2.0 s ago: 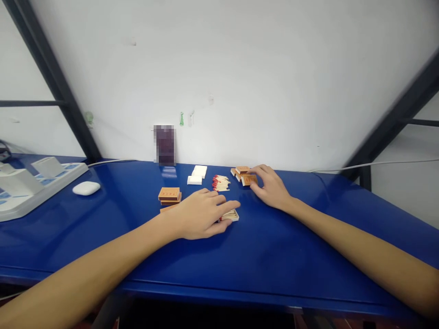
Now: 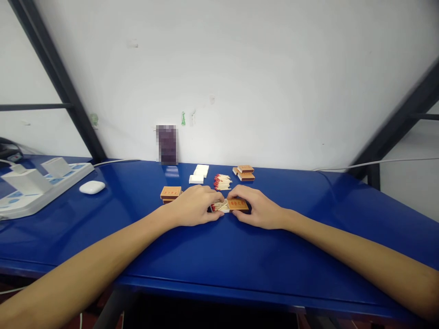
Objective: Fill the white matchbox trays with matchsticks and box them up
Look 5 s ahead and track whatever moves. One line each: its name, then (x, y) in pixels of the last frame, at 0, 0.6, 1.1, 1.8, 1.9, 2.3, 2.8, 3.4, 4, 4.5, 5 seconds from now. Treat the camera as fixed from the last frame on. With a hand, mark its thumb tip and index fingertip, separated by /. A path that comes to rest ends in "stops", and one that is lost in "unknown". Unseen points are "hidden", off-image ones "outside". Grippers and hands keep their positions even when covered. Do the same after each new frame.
right hand: (237, 211)/(229, 204) (236, 211)/(224, 207) (235, 211)/(222, 209) (235, 210)/(226, 201) (235, 211)/(226, 201) (236, 211)/(224, 194) (236, 211)/(224, 196) stops

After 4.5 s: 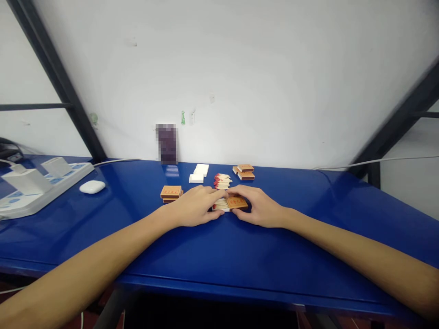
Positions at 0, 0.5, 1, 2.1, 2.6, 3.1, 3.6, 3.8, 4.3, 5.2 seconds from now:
left hand: (222, 211)/(226, 200) (222, 211)/(228, 199) (221, 211)/(228, 201) (221, 211)/(228, 200) (221, 210)/(227, 202) (221, 211)/(227, 202) (220, 210)/(235, 200) (215, 211)/(237, 202) (220, 211)/(237, 203) (220, 209)/(233, 207)

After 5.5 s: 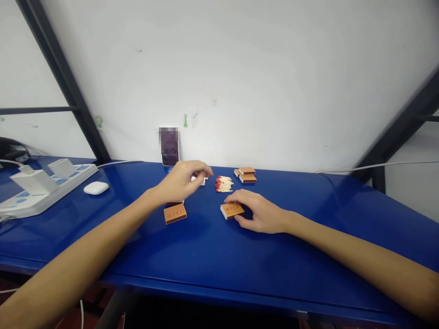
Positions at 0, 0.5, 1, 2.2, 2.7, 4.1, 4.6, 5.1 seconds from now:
orange matchbox sleeve: (233, 210) (175, 211) (171, 212) stops
empty white matchbox tray: (202, 173) (202, 173) (203, 173) (222, 227) (222, 228) hidden (224, 226) (226, 232)
left hand: (204, 174)/(212, 177) (201, 164)/(204, 167) (200, 173)/(201, 175) (222, 220)/(227, 224) (193, 167)/(194, 166) (242, 271)/(255, 255) (229, 233)/(238, 223) (230, 243)/(242, 233)
right hand: (237, 217)/(226, 205) (181, 219)/(174, 211) (175, 218)/(168, 210) (238, 196)/(231, 191) (237, 196)/(230, 193) (235, 191)/(226, 184) (233, 196)/(226, 193) (233, 197)/(223, 193)

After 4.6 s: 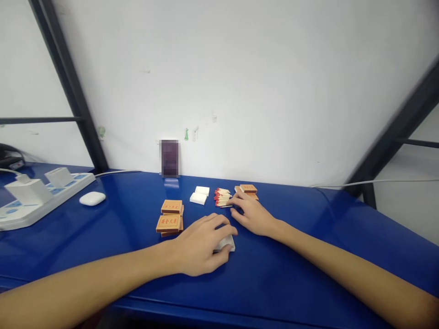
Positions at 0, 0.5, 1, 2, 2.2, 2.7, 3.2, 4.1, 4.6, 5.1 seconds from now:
empty white matchbox tray: (224, 243) (226, 250) (227, 249) (229, 252) stops
small bunch of red-tipped matchsticks: (224, 206) (226, 210) (227, 210) (226, 211) (226, 211) (225, 210) (225, 211) (225, 213) (226, 212) (226, 216)
left hand: (230, 251)/(239, 241) (231, 263)/(243, 251) (229, 264)/(243, 245) (231, 263)/(245, 252) (232, 264)/(246, 250) (232, 263)/(248, 247) (232, 263)/(246, 250) stops
right hand: (233, 211)/(226, 208) (233, 212)/(223, 208) (233, 212)/(224, 208) (235, 211)/(231, 213) (234, 211)/(232, 214) (234, 213)/(230, 216) (232, 215)/(224, 217) (232, 214)/(225, 215) (233, 213)/(223, 211) (231, 215)/(226, 217)

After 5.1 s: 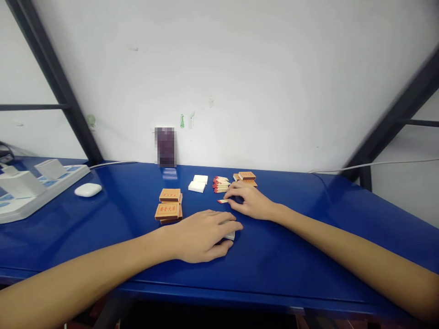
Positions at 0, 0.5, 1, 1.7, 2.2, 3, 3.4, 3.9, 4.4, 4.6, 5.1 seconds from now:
right hand: (229, 200)/(224, 202) (229, 198)/(222, 195) (229, 197)/(222, 193) (230, 196)/(223, 194) (229, 197)/(222, 195) (229, 197)/(222, 194) (229, 197)/(223, 196) (230, 197)/(223, 198) (229, 202)/(217, 199) (228, 201)/(219, 202) (229, 199)/(226, 203)

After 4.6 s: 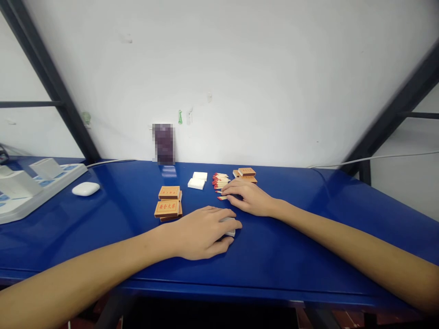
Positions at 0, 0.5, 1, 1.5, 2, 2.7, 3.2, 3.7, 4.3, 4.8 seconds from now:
right hand: (228, 198)/(219, 198) (229, 196)/(226, 199) (227, 201)/(215, 191) (227, 203)/(219, 198) (227, 199)/(223, 199) (225, 201)/(221, 194) (224, 198)/(220, 190) (225, 199)/(219, 190) (226, 200)/(218, 189) (227, 199)/(221, 195)

